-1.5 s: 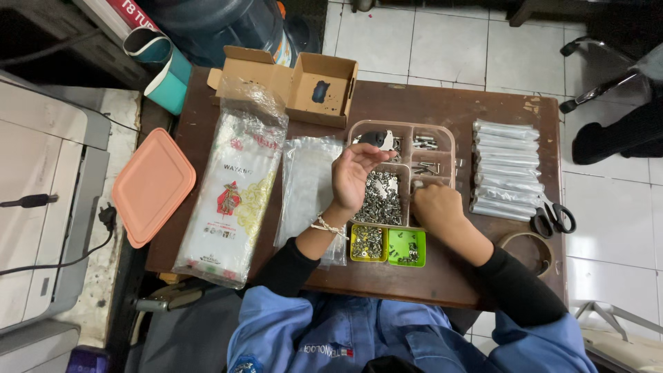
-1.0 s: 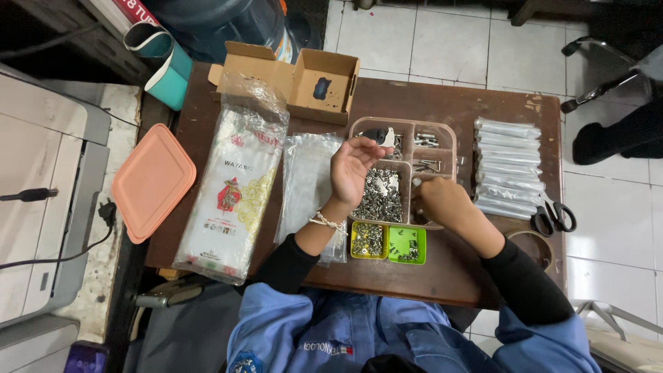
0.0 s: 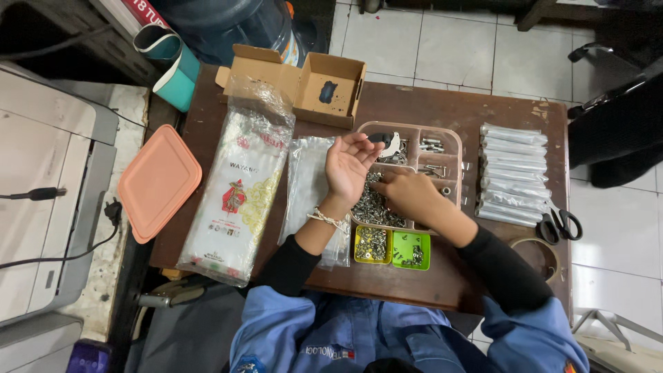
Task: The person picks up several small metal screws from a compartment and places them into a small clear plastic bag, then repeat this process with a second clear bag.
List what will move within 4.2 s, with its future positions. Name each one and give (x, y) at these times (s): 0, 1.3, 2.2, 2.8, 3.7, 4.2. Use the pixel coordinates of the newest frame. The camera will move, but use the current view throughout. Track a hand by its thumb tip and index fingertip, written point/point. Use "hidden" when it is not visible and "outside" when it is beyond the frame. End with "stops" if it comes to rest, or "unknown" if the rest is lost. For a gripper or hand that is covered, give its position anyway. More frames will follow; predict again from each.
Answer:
left hand: (337, 139)/(362, 138) (365, 149)/(384, 152) (361, 147)/(382, 148) (345, 137)/(393, 129) stops
right hand: (390, 201)/(376, 188) (375, 170)/(376, 166) (378, 164)/(378, 162) (381, 161)/(380, 160) (380, 168)/(371, 161) (380, 171)/(373, 161)

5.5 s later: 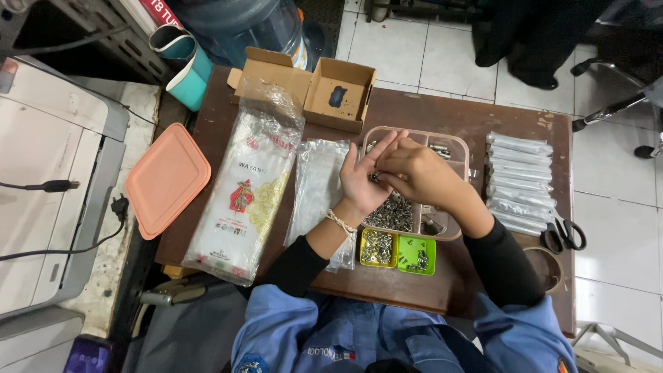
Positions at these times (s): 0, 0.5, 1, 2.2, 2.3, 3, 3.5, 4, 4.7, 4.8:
bunch of small metal screws: (374, 177) (394, 197) hidden hidden hidden hidden hidden hidden hidden hidden
left hand: (350, 142)/(391, 131) (377, 158)/(424, 157) (427, 227)/(453, 255) (367, 161)/(395, 157) (366, 160)/(395, 156) (341, 149)/(373, 136) (350, 158)/(377, 149) (348, 155)/(379, 145) (340, 153)/(373, 140) (341, 154)/(373, 141)
right hand: (381, 178)/(375, 172) (437, 170)/(436, 161) (501, 189)/(501, 192) (395, 191)/(388, 184) (391, 185)/(380, 179) (400, 204)/(397, 205) (376, 180)/(370, 174) (374, 180)/(364, 170) (404, 209)/(403, 207) (401, 198)/(398, 195)

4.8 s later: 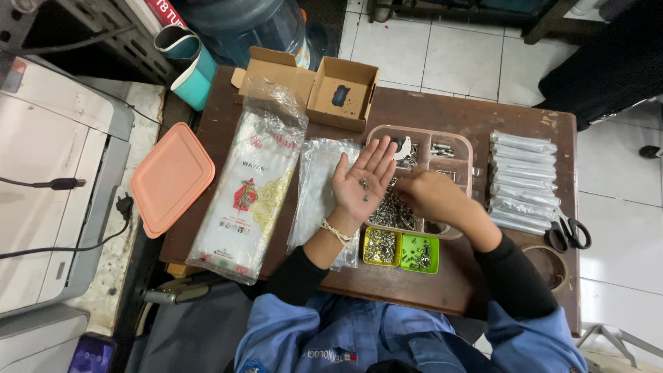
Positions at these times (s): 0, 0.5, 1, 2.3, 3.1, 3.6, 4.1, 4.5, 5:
bunch of small metal screws: (364, 186) (368, 191) (364, 185) (363, 185) (381, 204) hidden hidden hidden hidden
left hand: (345, 152)/(376, 140) (350, 157)/(381, 146) (345, 153)/(376, 141) (344, 153)/(375, 142) (369, 168)/(399, 166) (425, 230)/(459, 238) (355, 139)/(380, 131) (351, 137)/(377, 130) (350, 137)/(375, 130)
right hand: (405, 197)/(401, 194) (379, 182)/(374, 178) (404, 208)/(400, 205) (408, 209)/(405, 207) (436, 180)/(431, 174) (497, 203)/(490, 201) (398, 212)/(393, 192) (393, 213)/(392, 214) (385, 222)/(383, 218)

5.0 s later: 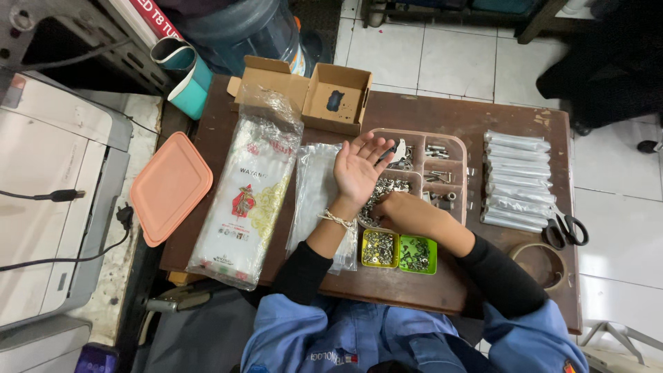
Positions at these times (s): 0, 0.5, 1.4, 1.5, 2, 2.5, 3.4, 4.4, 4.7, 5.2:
bunch of small metal screws: hidden hidden (374, 185) (374, 185) (373, 182) (364, 177) (369, 180) (361, 177) (370, 183) (373, 186)
left hand: (346, 141)/(370, 134) (364, 147)/(394, 143) (359, 146)/(388, 145) (359, 149)/(389, 147) (355, 154)/(381, 149) (345, 147)/(373, 137) (351, 150)/(378, 141) (346, 148)/(371, 138) (356, 154)/(380, 145) (361, 155)/(382, 147)
right hand: (383, 224)/(381, 221) (389, 182)/(381, 179) (378, 170)/(377, 166) (379, 169)/(380, 165) (383, 168)/(373, 162) (384, 215)/(389, 211) (379, 175)/(371, 173) (402, 209)/(402, 206) (390, 187)/(389, 182) (390, 178)/(379, 166)

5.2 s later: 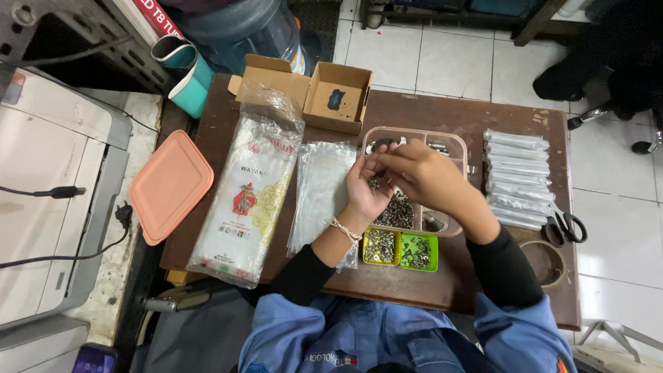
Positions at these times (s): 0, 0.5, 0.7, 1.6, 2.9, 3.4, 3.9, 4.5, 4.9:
left hand: (362, 154)/(383, 145) (444, 225)/(465, 210) (450, 233)/(475, 216) (350, 215)/(357, 200) (357, 261)/(368, 257) (364, 258)/(373, 254) (353, 254)/(363, 251) (353, 252)/(364, 250) (350, 248)/(361, 247)
right hand: (392, 175)/(382, 163) (512, 190)/(501, 178) (520, 188)/(508, 178) (434, 261)/(447, 253) (402, 204)/(398, 203) (421, 247)/(425, 246) (401, 211)/(400, 206) (426, 224)/(422, 230) (426, 248)/(425, 245)

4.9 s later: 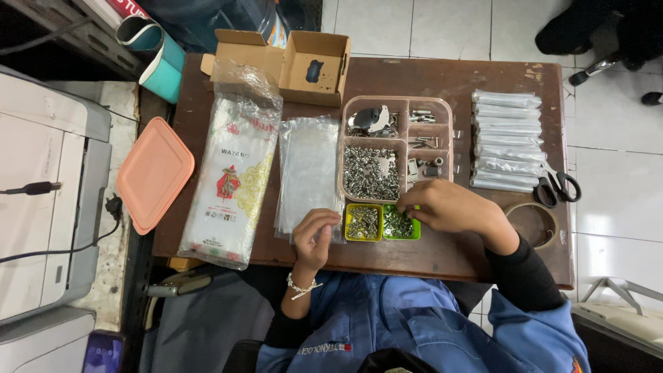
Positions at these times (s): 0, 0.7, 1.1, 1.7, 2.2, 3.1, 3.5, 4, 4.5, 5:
small clear plastic bag: hidden hidden hidden hidden hidden hidden (309, 180) (308, 175) (300, 181) (347, 185)
left hand: (329, 223)/(341, 222) (375, 185)/(384, 178) (378, 188)/(379, 185) (399, 211)/(402, 213) (405, 202)/(412, 203) (407, 212)/(413, 214) (314, 170)/(316, 151) (299, 168)/(281, 161) (273, 155)/(277, 166) (305, 166)/(316, 170)
right hand: (407, 218)/(406, 215) (415, 200)/(401, 176) (431, 178)/(423, 166) (434, 175)/(424, 165) (432, 176)/(424, 168) (433, 178)/(423, 170) (433, 193)/(430, 188) (402, 242)/(411, 235) (404, 258)/(426, 216) (361, 215)/(361, 199)

